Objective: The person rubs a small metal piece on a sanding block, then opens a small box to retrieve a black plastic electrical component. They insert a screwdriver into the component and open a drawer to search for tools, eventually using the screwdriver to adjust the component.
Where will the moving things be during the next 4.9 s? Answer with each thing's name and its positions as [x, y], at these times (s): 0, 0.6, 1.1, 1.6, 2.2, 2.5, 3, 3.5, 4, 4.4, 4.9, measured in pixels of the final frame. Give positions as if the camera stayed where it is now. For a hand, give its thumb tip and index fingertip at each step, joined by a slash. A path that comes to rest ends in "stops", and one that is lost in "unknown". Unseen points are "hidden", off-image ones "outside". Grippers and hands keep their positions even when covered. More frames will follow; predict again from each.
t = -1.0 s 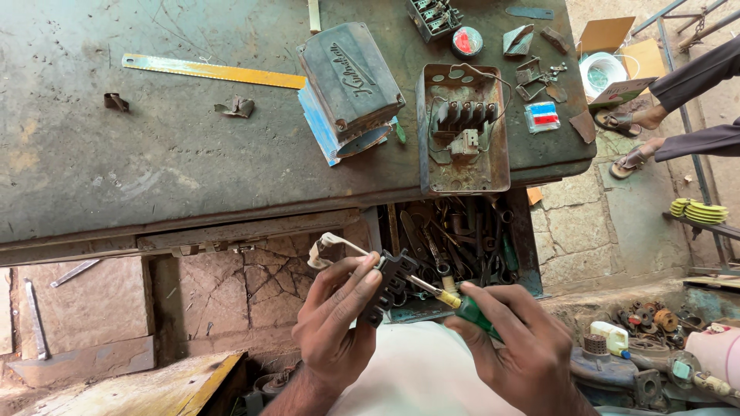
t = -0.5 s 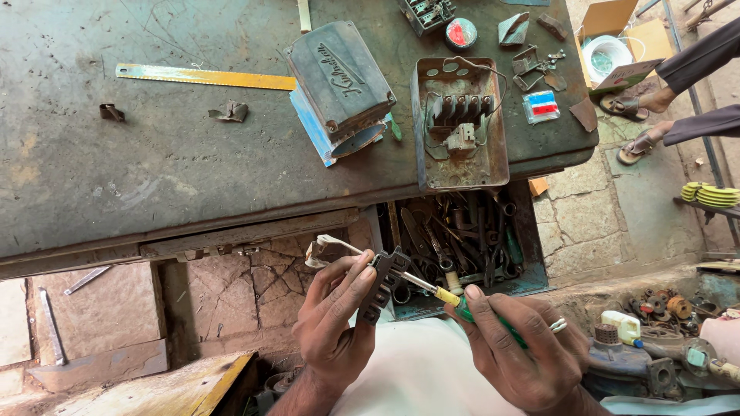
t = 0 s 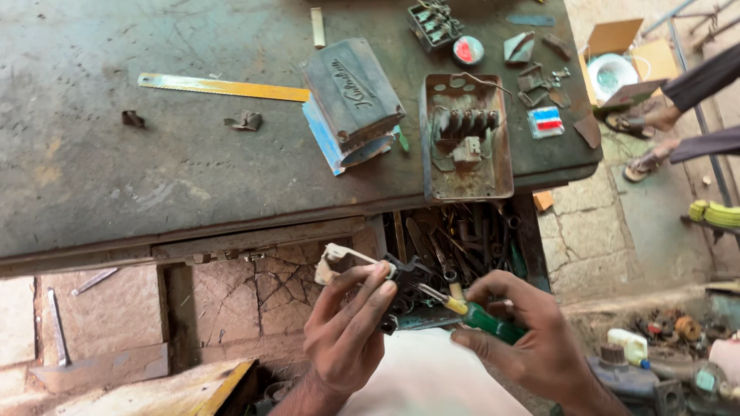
black plastic electrical component with white lever: [395, 281] [401, 281] [406, 280] [406, 277] [416, 281] [437, 287] [514, 287] [586, 283] [490, 269] [496, 269] [519, 282]
green-handled screwdriver with yellow collar: [469, 312] [472, 306] [472, 314] [481, 310] [494, 276] [506, 293] [539, 292] [675, 322] [553, 181] [525, 138] [525, 138]
left hand: [391, 297]/[393, 281] [391, 298]/[396, 283] [395, 300]/[398, 283] [391, 303]/[401, 285] [407, 302]/[403, 289] [422, 308]/[425, 295] [499, 308]/[513, 296] [570, 293]/[596, 278] [499, 283]/[473, 257] [504, 280]/[472, 255] [532, 293]/[496, 280]
right hand: [460, 334]/[468, 308] [475, 320]/[475, 303] [469, 324]/[476, 306] [479, 316]/[491, 293] [491, 278]/[477, 252] [504, 290]/[498, 268] [518, 285]/[523, 272] [632, 322]/[629, 306] [532, 197]/[528, 176] [535, 79]/[532, 69] [519, 47]/[513, 47]

